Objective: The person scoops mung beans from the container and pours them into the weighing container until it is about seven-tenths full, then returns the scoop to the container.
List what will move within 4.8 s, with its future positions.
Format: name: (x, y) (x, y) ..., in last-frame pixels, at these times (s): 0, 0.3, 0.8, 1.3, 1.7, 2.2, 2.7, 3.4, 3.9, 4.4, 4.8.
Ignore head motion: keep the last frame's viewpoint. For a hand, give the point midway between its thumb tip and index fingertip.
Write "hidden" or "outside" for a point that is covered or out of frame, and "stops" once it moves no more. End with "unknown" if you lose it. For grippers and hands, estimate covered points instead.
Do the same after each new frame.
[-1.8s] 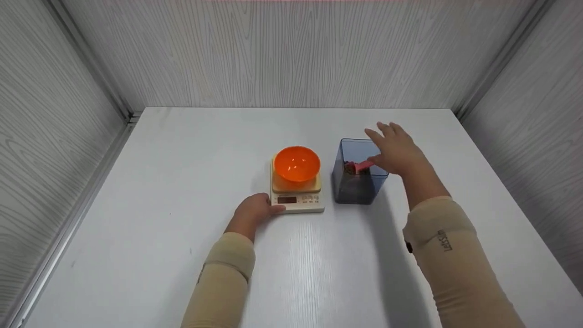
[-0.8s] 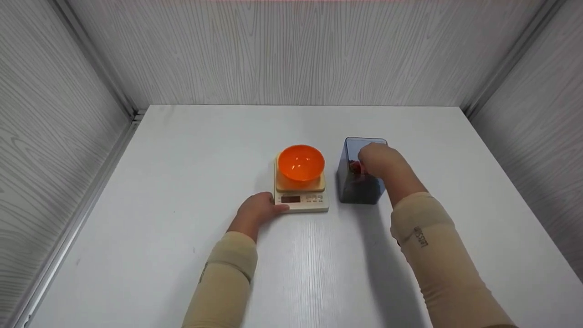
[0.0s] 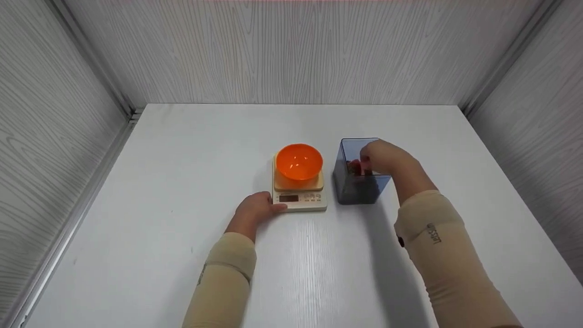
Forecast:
red plastic scoop: (358, 168) (360, 166) (364, 165) (366, 164) (368, 164) (372, 162) (373, 159) (374, 154) (361, 142) (336, 141) (332, 144)
right hand: (359, 163) (363, 160) (372, 157) (378, 157) (381, 157) (386, 155) (388, 156) (388, 153) (376, 141) (352, 140) (346, 142)

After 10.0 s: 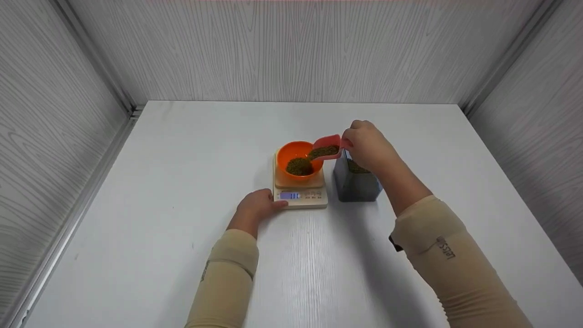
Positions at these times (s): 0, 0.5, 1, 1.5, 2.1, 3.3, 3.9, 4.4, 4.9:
red plastic scoop: (328, 148) (327, 146) (326, 146) (326, 146) (329, 145) (364, 160) (359, 168) hidden hidden
right hand: (342, 141) (340, 140) (338, 141) (338, 140) (342, 138) (375, 147) (368, 165) (367, 160) (369, 169)

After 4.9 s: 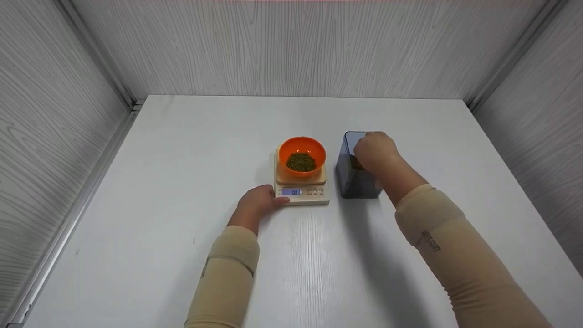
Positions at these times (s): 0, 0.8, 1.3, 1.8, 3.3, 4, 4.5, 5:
red plastic scoop: hidden hidden (369, 169) (365, 168) (362, 167) (358, 165) stops

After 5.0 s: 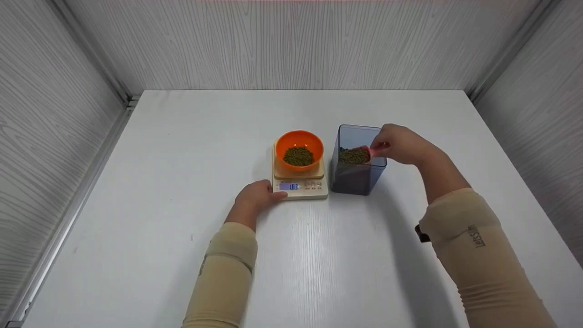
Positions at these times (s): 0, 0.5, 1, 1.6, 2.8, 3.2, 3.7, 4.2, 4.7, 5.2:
red plastic scoop: (358, 156) (363, 154) (367, 149) (369, 145) (340, 133) (329, 135) stops
right hand: (369, 149) (376, 147) (381, 144) (383, 141) (355, 130) (343, 132) stops

